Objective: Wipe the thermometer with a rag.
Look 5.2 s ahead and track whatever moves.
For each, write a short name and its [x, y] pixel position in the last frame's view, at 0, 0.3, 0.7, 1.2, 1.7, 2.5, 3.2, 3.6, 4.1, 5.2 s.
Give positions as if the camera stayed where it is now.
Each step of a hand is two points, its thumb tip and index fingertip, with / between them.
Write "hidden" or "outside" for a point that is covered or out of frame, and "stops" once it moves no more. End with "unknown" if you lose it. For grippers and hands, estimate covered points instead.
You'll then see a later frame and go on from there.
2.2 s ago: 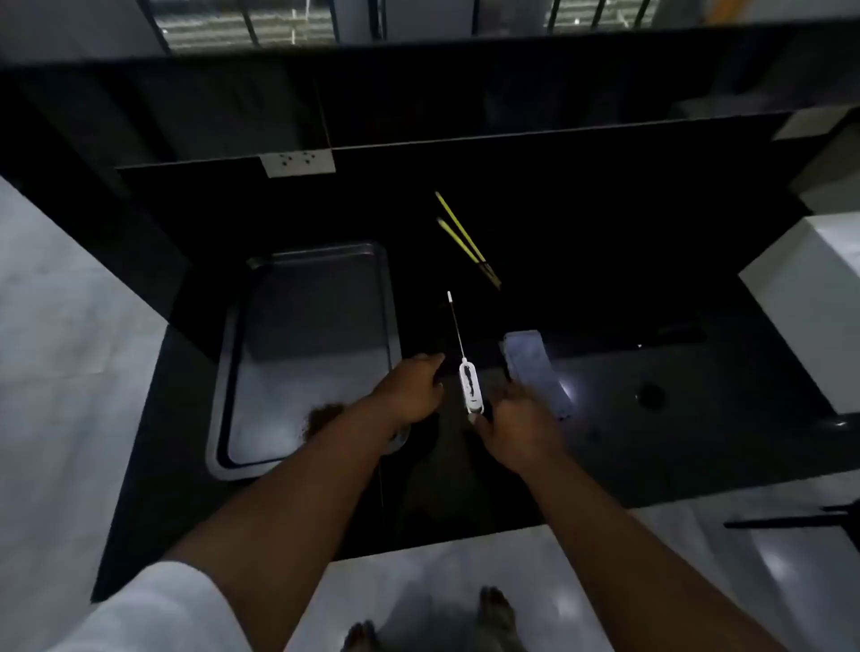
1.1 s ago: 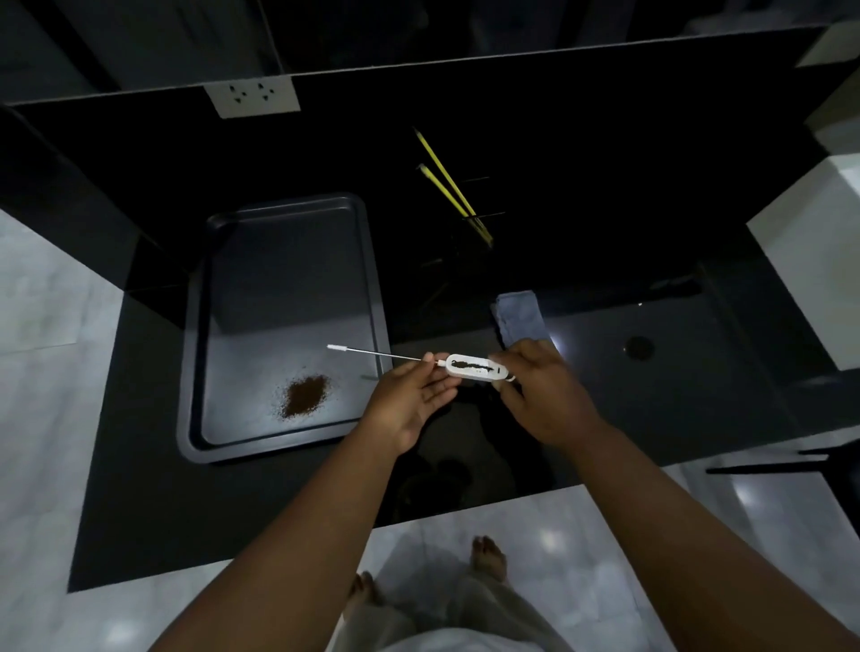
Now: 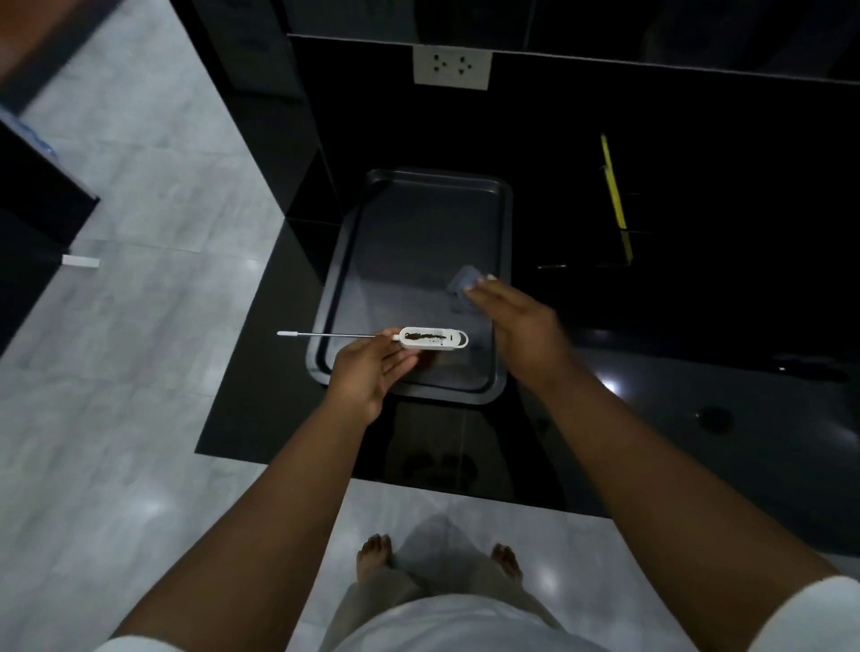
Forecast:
white digital probe thermometer: [421, 337] [358, 325] [367, 337] [362, 331] [372, 330] [389, 332] [401, 338] [393, 334] [392, 330] [397, 322]
blue-grey folded rag: [466, 282] [380, 315] [431, 329] [412, 335] [414, 329] [455, 323] [415, 315] [463, 322] [438, 332] [422, 329]
left hand: [393, 334]/[407, 332] [374, 328]/[384, 326] [343, 330]/[354, 329] [339, 322]/[347, 324] [351, 317]/[358, 326] [364, 317]/[365, 323] [377, 324]/[383, 327] [367, 316]/[371, 321] [368, 316]/[370, 324] [389, 306]/[383, 315]
right hand: [503, 318]/[475, 290] [412, 353]/[388, 331] [470, 353]/[440, 336] [453, 356]/[425, 346] [462, 356]/[425, 332] [500, 353]/[466, 325] [459, 338]/[429, 313] [511, 355]/[476, 322] [476, 354]/[453, 335] [465, 350]/[433, 315]

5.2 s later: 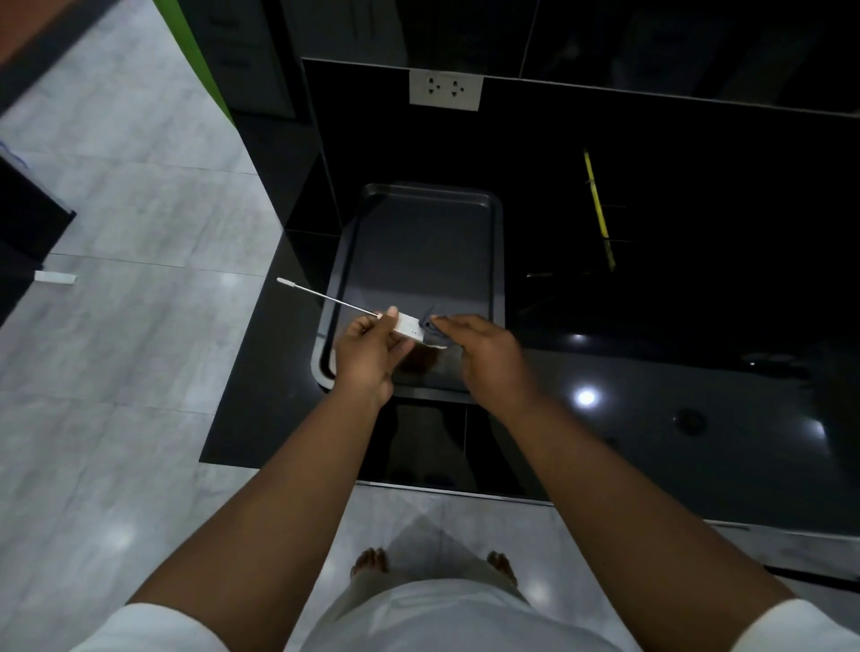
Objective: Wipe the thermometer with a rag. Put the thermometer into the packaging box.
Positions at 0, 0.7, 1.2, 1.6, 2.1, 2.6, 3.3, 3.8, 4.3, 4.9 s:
white digital probe thermometer: [403, 325] [404, 326] [391, 331] [398, 333] [404, 333] [403, 334] [518, 364] [546, 360] [557, 365] [563, 348]
blue-grey folded rag: [433, 329] [449, 303] [456, 315] [437, 326] [442, 327] [493, 314] [619, 350] [615, 365] [625, 366] [641, 345]
left hand: [395, 310]/[390, 320] [404, 345]/[408, 329] [366, 352]/[379, 323] [371, 352]/[387, 327] [372, 357]/[394, 326] [375, 358]/[398, 326] [532, 385]/[513, 374] [577, 392]/[546, 385] [606, 444]/[573, 376] [605, 428]/[579, 361]
right hand: [469, 351]/[439, 318] [487, 330]/[457, 296] [480, 345]/[461, 333] [457, 355]/[441, 345] [460, 354]/[446, 344] [451, 355]/[444, 351] [640, 380]/[616, 359] [602, 384]/[607, 372] [604, 410]/[622, 372] [617, 383]/[641, 345]

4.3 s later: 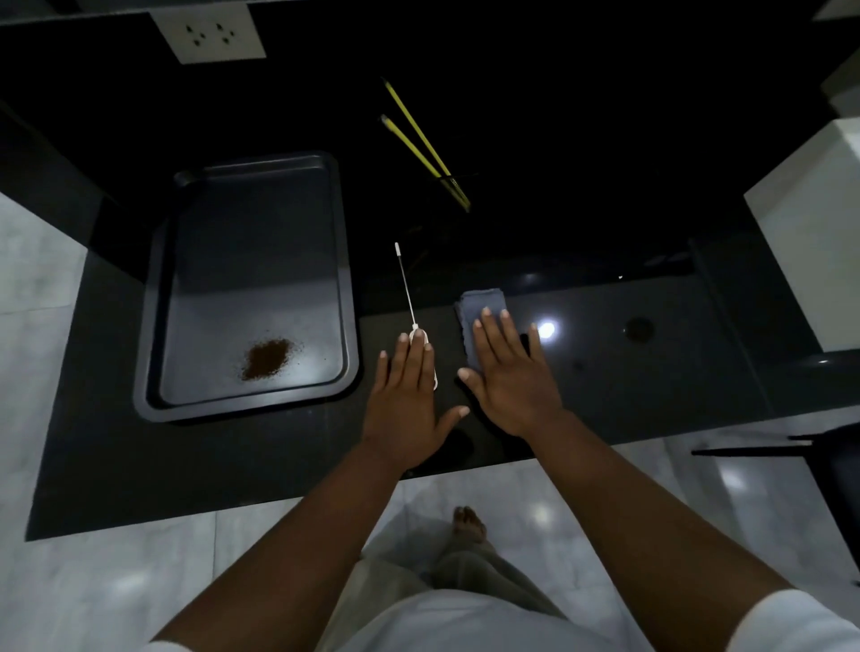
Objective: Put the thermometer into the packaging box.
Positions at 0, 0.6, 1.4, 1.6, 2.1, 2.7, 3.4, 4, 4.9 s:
white digital probe thermometer: [415, 329] [418, 310] [421, 326] stops
blue-grey folded rag: [481, 315] [489, 289] [495, 325] stops
cream-white drawer: hidden hidden [321, 501] [321, 501] [327, 490] [370, 524] [359, 531] stops
clear plastic packaging box: hidden hidden hidden hidden hidden [295, 571] [295, 571] [295, 571] [323, 560]
white printed packaging card: hidden hidden hidden hidden hidden [297, 572] [297, 572] [297, 572] [326, 559]
left hand: [467, 403]/[427, 339] [464, 387]/[430, 321] [319, 513]/[303, 443] [318, 522]/[303, 445] [315, 529]/[300, 446] [314, 530]/[301, 446] [315, 529]/[302, 447] [314, 523]/[301, 445] [313, 533]/[299, 449]
right hand: [463, 367]/[482, 320] [470, 336]/[491, 288] [393, 483]/[373, 502] [413, 457]/[381, 459] [412, 458]/[374, 455] [425, 555]/[398, 549] [342, 536]/[348, 538] [393, 538]/[377, 503] [351, 575]/[375, 498]

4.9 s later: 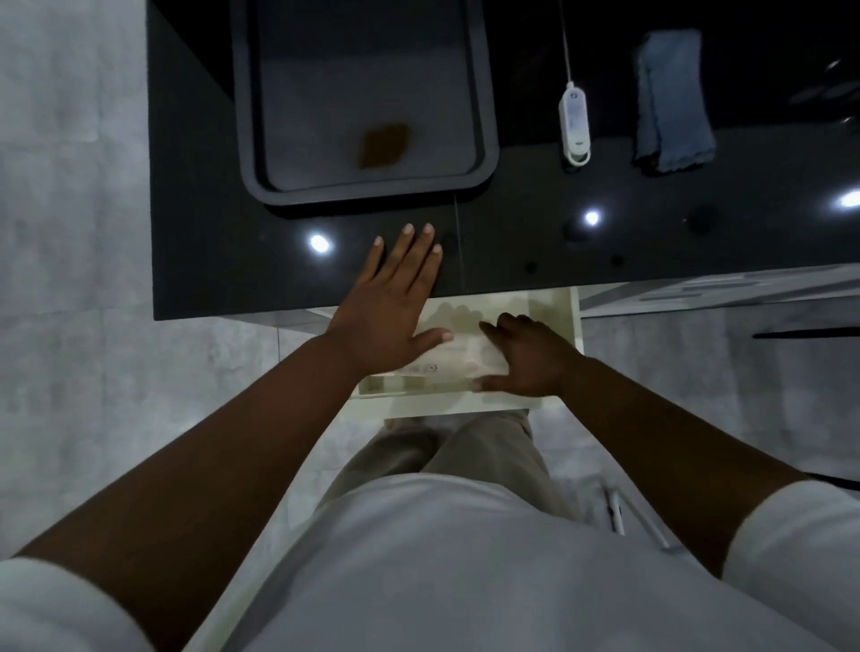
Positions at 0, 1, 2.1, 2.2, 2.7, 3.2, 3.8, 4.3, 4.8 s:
white digital probe thermometer: [574, 114] [574, 114] [574, 114] [574, 114] [589, 89] [596, 193] [498, 216] [472, 229] [414, 232]
clear plastic packaging box: [460, 358] [457, 250] [471, 223] [465, 227] [450, 232] [454, 229] [457, 232] [447, 241] [375, 247]
white printed packaging card: [460, 359] [457, 252] [491, 245] [486, 246] [477, 249] [483, 250] [484, 255] [481, 257] [475, 256]
left hand: [453, 329]/[433, 247] [413, 295]/[401, 215] [447, 265]/[445, 178] [439, 264]/[432, 181] [420, 277]/[411, 200] [423, 269]/[416, 194] [434, 265]/[426, 186] [444, 279]/[436, 196] [395, 276]/[384, 200]
right hand: [473, 382]/[485, 321] [493, 289]/[491, 206] [495, 193]/[503, 197] [513, 130]/[528, 146] [600, 116]/[605, 103] [643, 208]/[621, 186] [530, 220]/[522, 186] [503, 263]/[487, 180] [522, 307]/[521, 213]

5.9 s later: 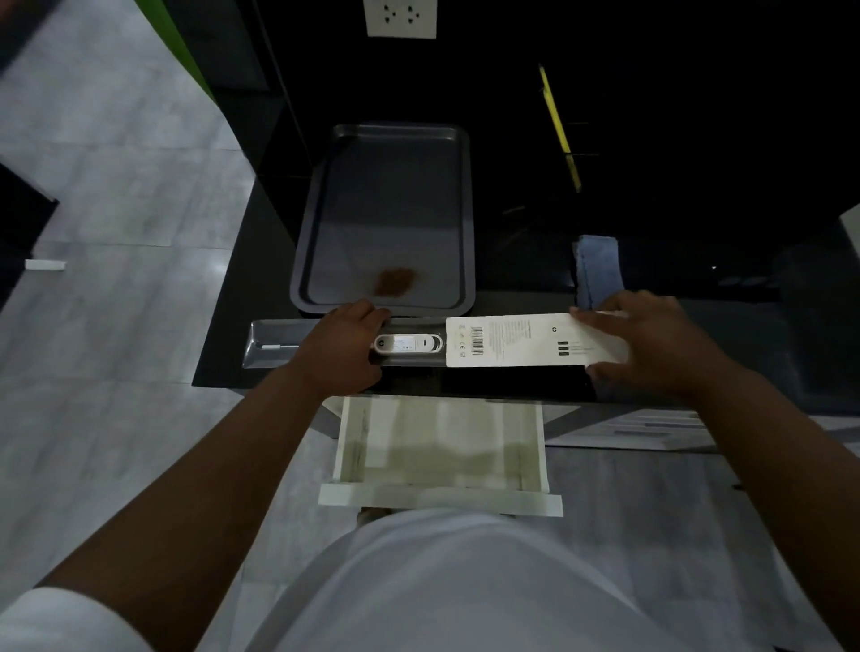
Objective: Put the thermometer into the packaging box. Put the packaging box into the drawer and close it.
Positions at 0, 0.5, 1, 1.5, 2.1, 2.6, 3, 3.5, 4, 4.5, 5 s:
white digital probe thermometer: [399, 344] [395, 346] [390, 348] [397, 350] hidden hidden hidden hidden [493, 355] [489, 442] [477, 450]
clear plastic packaging box: [374, 343] [369, 344] [364, 348] [374, 349] [326, 350] [320, 347] [377, 348] [448, 346] [450, 352] [451, 440] [445, 449]
white printed packaging card: [537, 340] [534, 340] [530, 343] [529, 341] [469, 351] [456, 348] [451, 350] [448, 346] [450, 352] [451, 440] [445, 449]
left hand: [372, 370]/[384, 324] [371, 373]/[381, 323] [367, 379]/[379, 325] [374, 379]/[390, 324] [425, 380]/[435, 322] [432, 378]/[444, 318] [442, 379]/[456, 318] [384, 372]/[386, 312] [361, 330]/[349, 326] [355, 427]/[362, 421] [392, 424]/[384, 438]
right hand: [590, 371]/[574, 307] [587, 371]/[572, 307] [583, 372]/[570, 308] [584, 370]/[569, 306] [497, 383]/[498, 301] [503, 385]/[504, 303] [481, 380]/[475, 304] [507, 377]/[505, 316] [537, 338]/[549, 333] [539, 440]/[546, 430] [508, 440]/[521, 443]

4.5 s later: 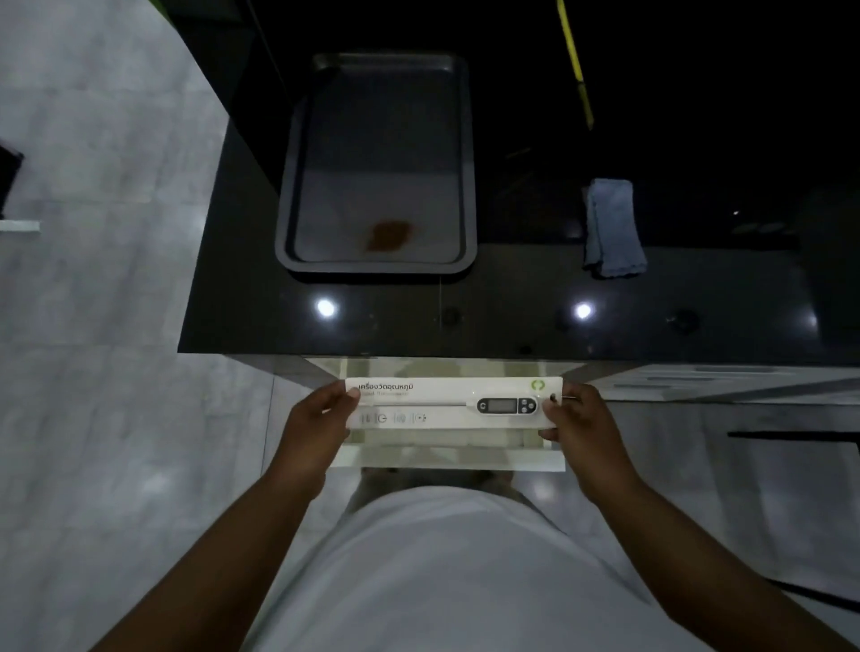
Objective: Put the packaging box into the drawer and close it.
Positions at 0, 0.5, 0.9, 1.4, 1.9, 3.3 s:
white digital probe thermometer: [493, 405] [479, 411] [469, 413] [466, 420] [463, 419] hidden
cream-white drawer: [446, 433] [446, 433] [446, 433] [446, 433] [446, 433] [440, 365]
clear plastic packaging box: [453, 403] [446, 411] [437, 413] [435, 422] [435, 419] hidden
white printed packaging card: [453, 403] [446, 411] [437, 413] [435, 422] [435, 419] hidden
left hand: [353, 392]/[359, 387] [391, 387]/[383, 400] [390, 383]/[383, 408] [389, 384]/[375, 407] [372, 402]/[366, 409] [287, 343]/[339, 347]
right hand: [545, 401]/[551, 391] [511, 400]/[523, 402] [491, 396]/[502, 410] [485, 405]/[502, 416] [514, 409]/[516, 409] [601, 351]/[564, 365]

